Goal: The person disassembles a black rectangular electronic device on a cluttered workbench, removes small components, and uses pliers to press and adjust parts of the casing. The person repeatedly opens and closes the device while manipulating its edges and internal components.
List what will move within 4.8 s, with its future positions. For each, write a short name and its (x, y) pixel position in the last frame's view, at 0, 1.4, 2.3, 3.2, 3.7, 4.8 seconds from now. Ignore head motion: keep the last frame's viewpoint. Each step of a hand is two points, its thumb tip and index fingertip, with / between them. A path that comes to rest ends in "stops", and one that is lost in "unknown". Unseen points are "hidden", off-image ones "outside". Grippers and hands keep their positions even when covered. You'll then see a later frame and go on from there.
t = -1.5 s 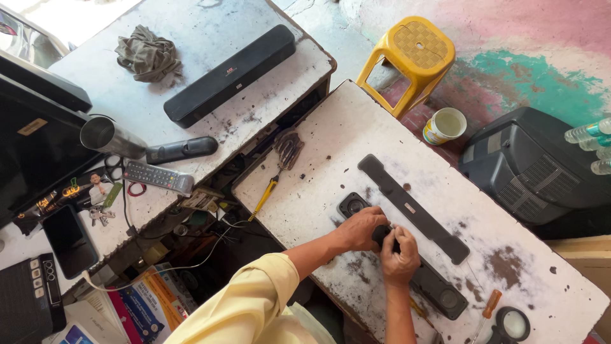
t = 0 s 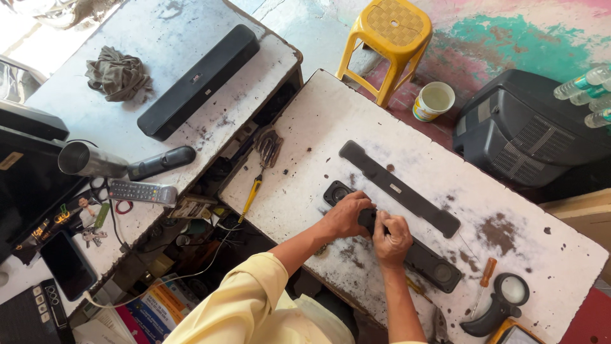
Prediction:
small orange-handled screwdriver: (385, 228) (384, 232) (386, 233) hidden hidden (412, 274)
left hand: (367, 237)/(372, 206) (366, 240)/(372, 208) (365, 240)/(371, 210) (321, 238)/(323, 226) (257, 230)/(256, 226) (308, 240)/(308, 237)
right hand: (378, 212)/(381, 220) (377, 218)/(381, 222) (380, 215)/(384, 225) (336, 201)/(336, 198) (285, 198)/(288, 197) (405, 263)/(405, 260)

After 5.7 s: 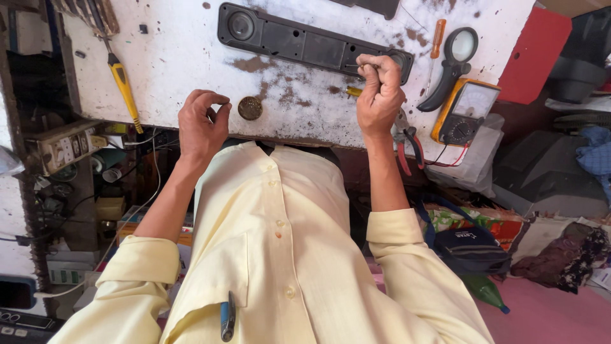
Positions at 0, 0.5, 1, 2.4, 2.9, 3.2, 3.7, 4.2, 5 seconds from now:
black soundbar body with exposed speakers: (316, 46) (316, 46) (316, 46) (316, 46) (303, 43) (305, 44) (303, 45) (302, 40) (305, 45)
small orange-handled screwdriver: (363, 67) (359, 80) (357, 78) (352, 81) (353, 80) (351, 78) (347, 75) (348, 78) (349, 84)
left hand: (228, 106)/(226, 101) (226, 108)/(224, 104) (226, 111)/(224, 106) (226, 108)/(223, 98) (291, 57)/(297, 16) (291, 62)/(297, 25) (289, 62)/(295, 25) (289, 62)/(295, 22) (289, 68)/(295, 26)
right hand: (369, 64)/(369, 59) (346, 60)/(353, 56) (349, 66)/(351, 62) (341, 67)/(346, 64) (342, 65)/(345, 63) (339, 65)/(339, 59) (337, 64)/(338, 61) (335, 63)/(339, 64) (337, 60)/(344, 71)

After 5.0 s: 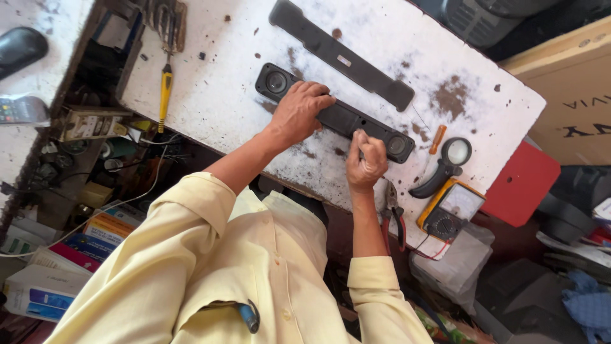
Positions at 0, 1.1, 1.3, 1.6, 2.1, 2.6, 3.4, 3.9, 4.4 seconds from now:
small orange-handled screwdriver: (361, 152) (358, 147) (355, 149) (351, 145) (357, 138) (348, 144) (349, 147) (351, 142) (353, 144)
left hand: (317, 126)/(332, 99) (312, 124)/(326, 95) (310, 122)/(323, 95) (310, 121)/(320, 92) (310, 122)/(320, 92) (308, 121)/(320, 93) (308, 124)/(319, 93) (308, 125)/(319, 94) (312, 122)/(325, 98)
right hand: (357, 131)/(360, 141) (347, 127)/(354, 137) (347, 128)/(353, 139) (342, 128)/(348, 132) (345, 123)/(351, 132) (341, 126)/(346, 135) (341, 127)/(346, 135) (341, 125)/(349, 136) (343, 127)/(351, 133)

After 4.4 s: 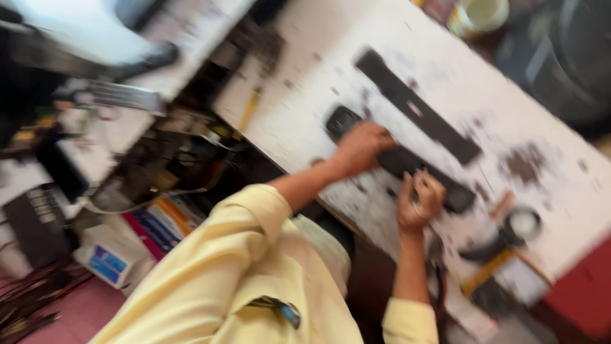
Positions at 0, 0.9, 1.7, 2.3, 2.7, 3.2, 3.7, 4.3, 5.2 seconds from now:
black soundbar body with exposed speakers: (400, 160) (397, 155) (385, 153) (385, 157) (388, 157) (387, 159) (383, 155) (382, 164) (374, 170)
small orange-handled screwdriver: (414, 193) (416, 194) (420, 204) (420, 200) (416, 219) (418, 201) (378, 158) (365, 171) (355, 174)
left hand: (378, 162)/(397, 144) (377, 166)/(396, 142) (283, 103)/(282, 100) (355, 153)/(357, 151) (367, 152)/(370, 154) (364, 154)/(371, 155) (336, 143)/(340, 118) (332, 148)/(342, 110) (319, 149)/(330, 112)
right hand: (408, 174)/(415, 181) (414, 178)/(415, 190) (421, 185)/(430, 186) (427, 198)/(437, 194) (429, 214)/(439, 209) (418, 201)/(428, 197) (381, 162)/(384, 158) (362, 158)/(364, 157) (350, 157)/(352, 163)

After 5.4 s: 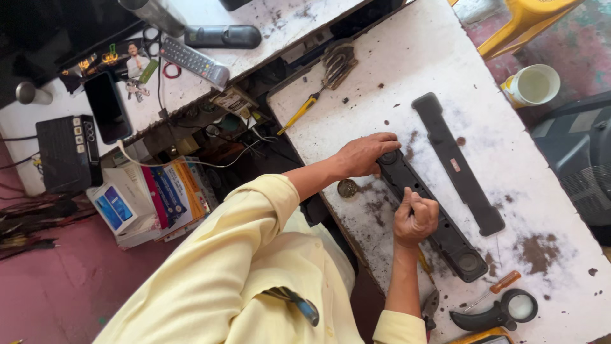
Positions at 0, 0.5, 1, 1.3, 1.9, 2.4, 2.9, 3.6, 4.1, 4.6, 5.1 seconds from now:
long black speaker grille cover: (457, 164) (457, 164) (457, 164) (457, 164) (457, 164) (457, 164) (457, 164) (457, 164) (458, 185) (502, 186) (491, 187)
small orange-handled screwdriver: (411, 208) (411, 210) (407, 208) (406, 207) (408, 213) (406, 212) (408, 212) (399, 234) (393, 250) stops
left hand: (375, 175)/(398, 145) (378, 173)/(402, 140) (384, 175)/(406, 147) (383, 175)/(406, 148) (382, 175)/(405, 146) (383, 175)/(405, 147) (382, 175)/(405, 145) (408, 150)/(416, 124) (422, 126)/(427, 116) (439, 101)/(448, 87) (430, 106)/(450, 79)
right hand: (406, 190)/(411, 197) (412, 189)/(415, 201) (412, 192)/(418, 203) (412, 191)/(418, 200) (411, 194)/(415, 202) (411, 189)/(416, 201) (410, 194)/(414, 204) (399, 235)/(402, 224) (493, 258)/(508, 263) (539, 274)/(559, 289) (525, 283)/(532, 300)

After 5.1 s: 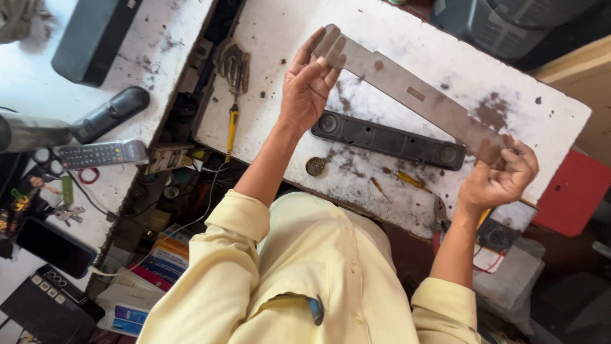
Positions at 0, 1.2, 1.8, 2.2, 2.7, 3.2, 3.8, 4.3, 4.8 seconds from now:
long black speaker grille cover: (413, 93) (406, 117) (410, 122) (405, 127) (414, 124) (394, 141) (393, 142) (393, 142) (387, 143)
left hand: (322, 63)/(322, 30) (337, 86)/(335, 57) (333, 90)/(330, 70) (326, 97)/(320, 75) (330, 93)/(329, 83) (323, 123)/(319, 127) (323, 130)/(317, 132) (322, 129)/(314, 134) (318, 128)/(319, 110)
right hand: (489, 147)/(502, 156) (472, 180)/(495, 178) (478, 175)/(511, 174) (477, 174)/(505, 172) (489, 162)/(497, 161) (460, 160)/(465, 157) (459, 162)/(469, 156) (456, 161)/(468, 158) (459, 167)/(465, 161)

